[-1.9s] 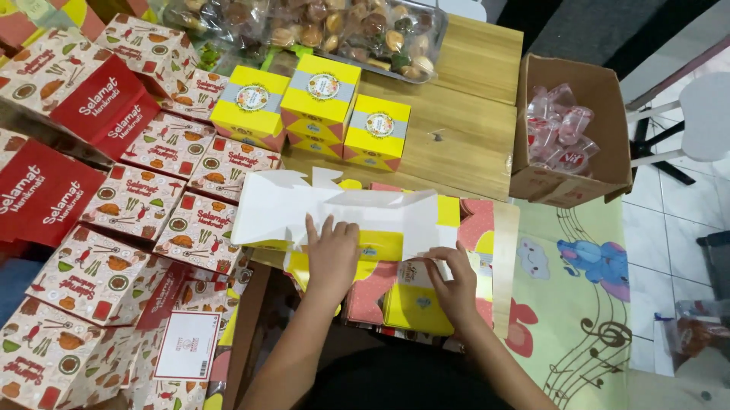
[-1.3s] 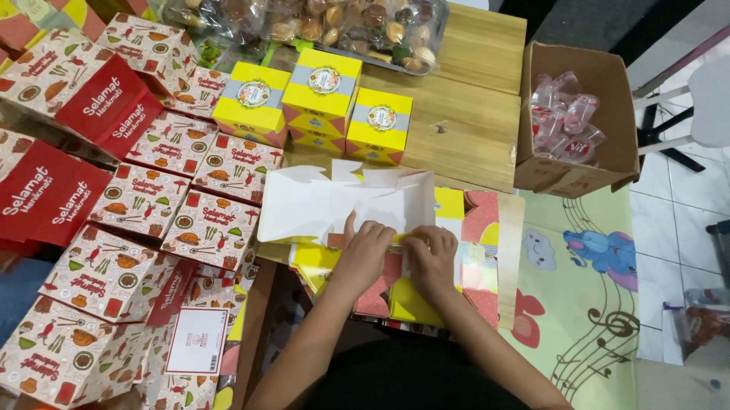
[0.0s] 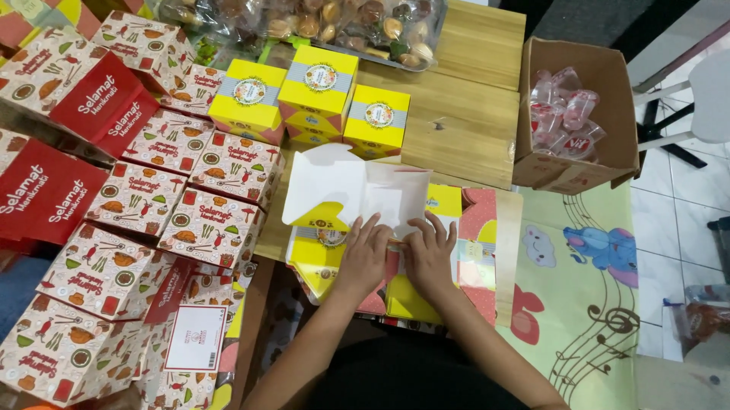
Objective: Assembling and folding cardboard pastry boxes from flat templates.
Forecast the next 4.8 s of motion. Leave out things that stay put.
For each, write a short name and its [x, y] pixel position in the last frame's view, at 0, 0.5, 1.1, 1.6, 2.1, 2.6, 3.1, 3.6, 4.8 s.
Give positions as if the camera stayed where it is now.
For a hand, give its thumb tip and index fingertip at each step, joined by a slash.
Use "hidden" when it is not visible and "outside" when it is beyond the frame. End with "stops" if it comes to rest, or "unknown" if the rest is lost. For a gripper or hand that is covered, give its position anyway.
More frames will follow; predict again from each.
yellow pastry box with white interior: [359, 196] [380, 207] [383, 200] [396, 198] [406, 195] [405, 195] [395, 197] [391, 199] [399, 195]
left hand: [388, 246]/[391, 238] [380, 267]/[387, 265] [396, 262]/[384, 238] [365, 264]/[385, 253] [370, 236]/[381, 230] [372, 232]/[379, 233] [344, 244]/[345, 239] [335, 255]/[341, 251] [372, 238]/[374, 234]
right hand: [403, 242]/[405, 244] [435, 226]/[447, 206] [413, 258]/[412, 251] [429, 256]/[420, 246] [413, 242]/[407, 237] [396, 234]/[389, 227] [391, 236]/[388, 232] [387, 231]/[390, 234] [390, 236]/[392, 237]

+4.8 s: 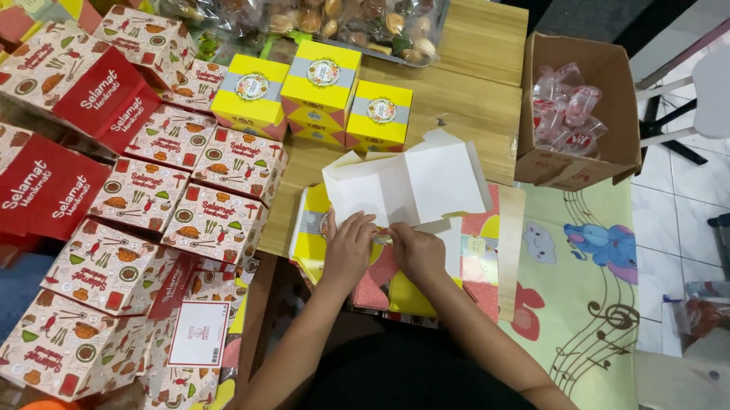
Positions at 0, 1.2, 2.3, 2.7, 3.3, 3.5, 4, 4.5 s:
left hand: [375, 234]/[377, 230] [335, 210]/[345, 205] [350, 219]/[352, 202] [353, 219]/[354, 197] [381, 213]/[378, 203] [381, 226]/[382, 213] [386, 221]/[375, 211] [364, 205]/[352, 195]
right hand: [392, 232]/[395, 233] [402, 240]/[408, 248] [399, 241]/[407, 250] [411, 237]/[414, 248] [397, 238]/[394, 228] [396, 238]/[392, 227] [387, 239]/[388, 229] [373, 254]/[375, 226]

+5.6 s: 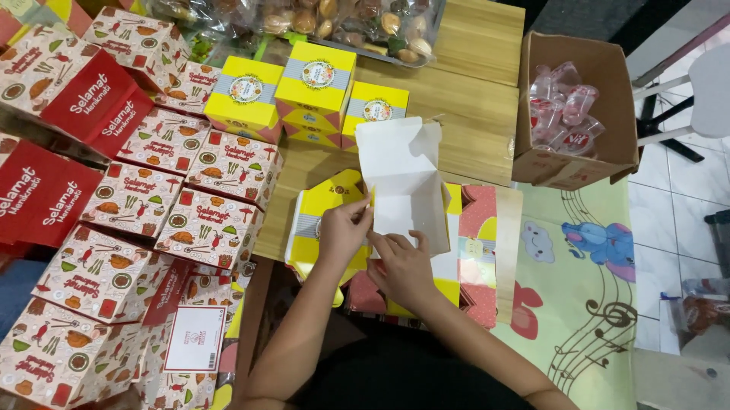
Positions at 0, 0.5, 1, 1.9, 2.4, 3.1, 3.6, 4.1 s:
yellow pastry box with white interior: [403, 188] [401, 189] [404, 196] [409, 198] [407, 202] [407, 198] stops
left hand: [370, 212]/[370, 200] [377, 219]/[363, 198] [350, 202]/[356, 178] [357, 198]/[365, 178] [360, 207]/[369, 182] [361, 213]/[366, 182] [386, 214]/[365, 184] [365, 197]/[356, 185]
right hand: [371, 260]/[367, 236] [415, 223]/[415, 203] [438, 218]/[425, 203] [413, 239]/[410, 235] [441, 228]/[447, 203] [436, 240]/[444, 206] [425, 237]/[438, 203] [443, 220]/[450, 191]

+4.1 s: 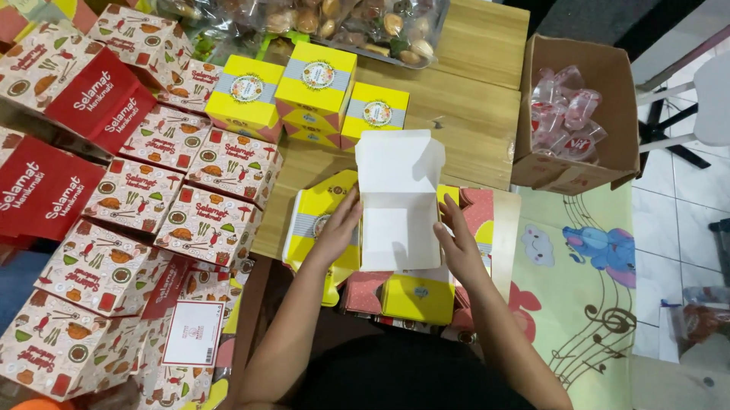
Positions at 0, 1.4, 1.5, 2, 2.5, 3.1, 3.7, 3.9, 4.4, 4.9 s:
yellow pastry box with white interior: [399, 202] [400, 198] [398, 202] [401, 206] [401, 198] [401, 224] [403, 224] [403, 220] [397, 207] [394, 208]
left hand: [362, 199]/[354, 186] [361, 211]/[356, 178] [372, 209]/[361, 182] [383, 185]/[345, 167] [383, 161]/[351, 138] [351, 231]/[364, 201] [368, 234]/[365, 194] [377, 234]/[368, 190] [355, 221]/[356, 180] [357, 223]/[354, 181]
right hand: [439, 224]/[447, 194] [426, 217]/[433, 191] [420, 214]/[431, 188] [409, 209]/[442, 177] [424, 176]/[450, 148] [449, 233]/[437, 204] [429, 244]/[436, 202] [423, 242]/[439, 197] [426, 223]/[433, 183] [421, 227]/[429, 191]

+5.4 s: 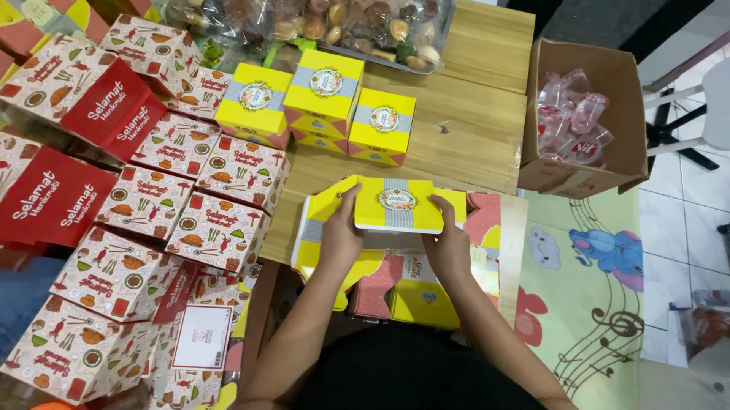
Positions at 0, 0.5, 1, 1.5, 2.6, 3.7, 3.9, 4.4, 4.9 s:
right hand: [428, 231]/[434, 197] [429, 236]/[433, 200] [427, 234]/[429, 195] [428, 234]/[428, 194] [429, 230]/[429, 193] [376, 231]/[375, 228] [379, 235]/[377, 231] [370, 229]/[372, 232] [440, 237]/[449, 217]

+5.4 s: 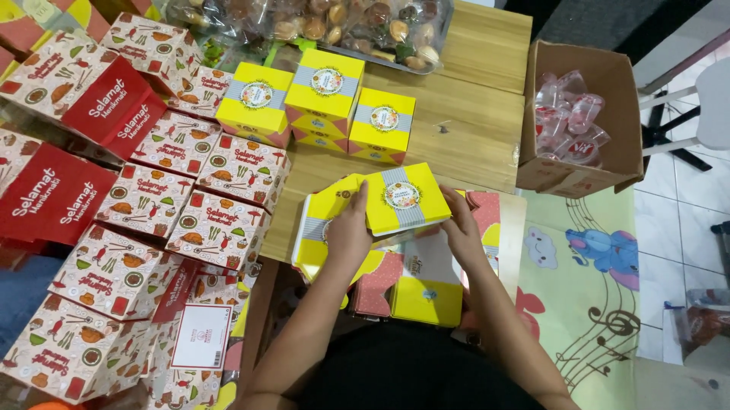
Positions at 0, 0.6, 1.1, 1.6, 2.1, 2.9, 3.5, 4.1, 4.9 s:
left hand: [364, 232]/[363, 182] [373, 233]/[365, 184] [369, 234]/[366, 185] [344, 207]/[367, 169] [345, 210]/[368, 171] [348, 222]/[369, 172] [353, 222]/[366, 174] [350, 224]/[363, 190] [365, 235]/[359, 216]
right hand: [443, 223]/[439, 186] [448, 206]/[443, 175] [444, 219]/[435, 191] [434, 201]/[426, 183] [434, 196]/[429, 180] [412, 225]/[431, 197] [420, 228]/[429, 202] [422, 214]/[425, 196] [433, 232]/[434, 223]

